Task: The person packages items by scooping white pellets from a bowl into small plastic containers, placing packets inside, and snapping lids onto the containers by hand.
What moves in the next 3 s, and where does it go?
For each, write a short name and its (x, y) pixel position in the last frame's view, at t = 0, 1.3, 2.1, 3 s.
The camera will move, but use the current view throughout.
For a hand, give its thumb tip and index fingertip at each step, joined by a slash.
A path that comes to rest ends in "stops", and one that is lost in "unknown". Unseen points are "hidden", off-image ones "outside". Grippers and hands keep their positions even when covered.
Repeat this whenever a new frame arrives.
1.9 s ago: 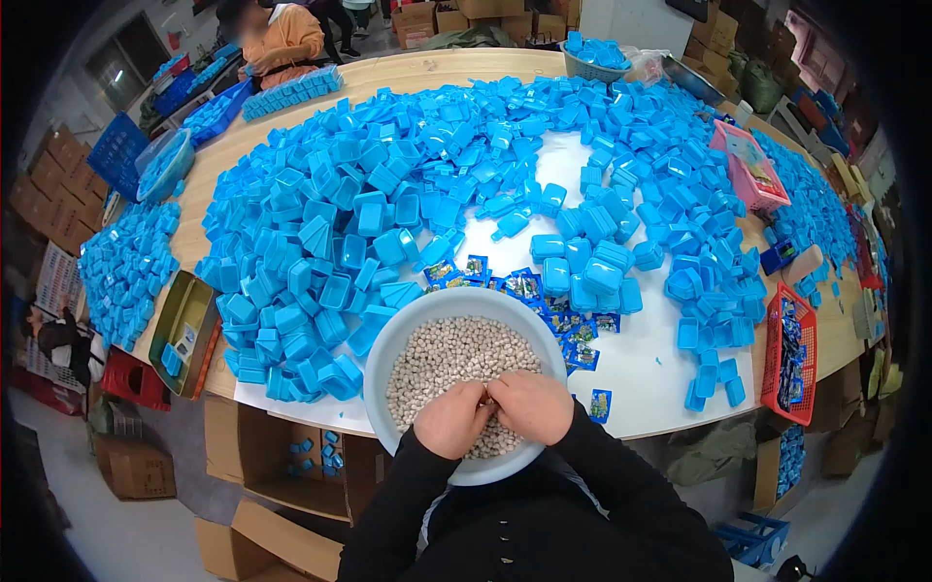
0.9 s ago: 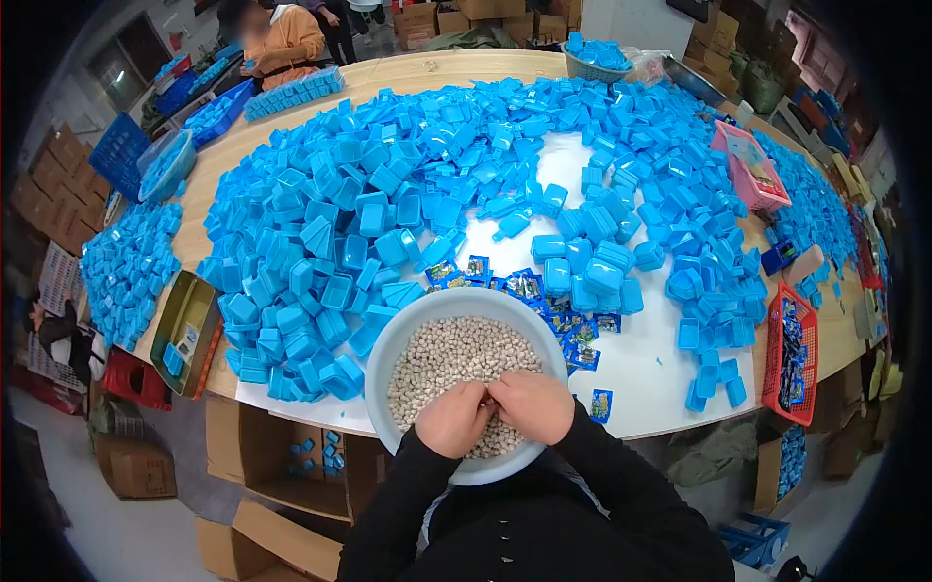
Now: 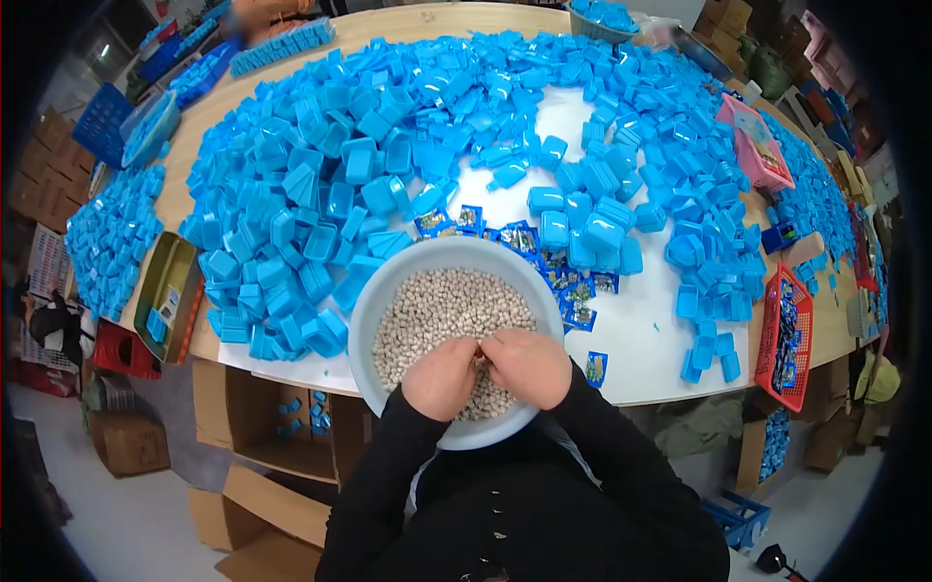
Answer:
left hand: (470, 365)/(472, 356) (467, 363)/(471, 354) (353, 296)/(357, 273) (453, 351)/(455, 317)
right hand: (491, 364)/(495, 356) (488, 362)/(494, 352) (490, 360)/(497, 354) (485, 352)/(469, 333)

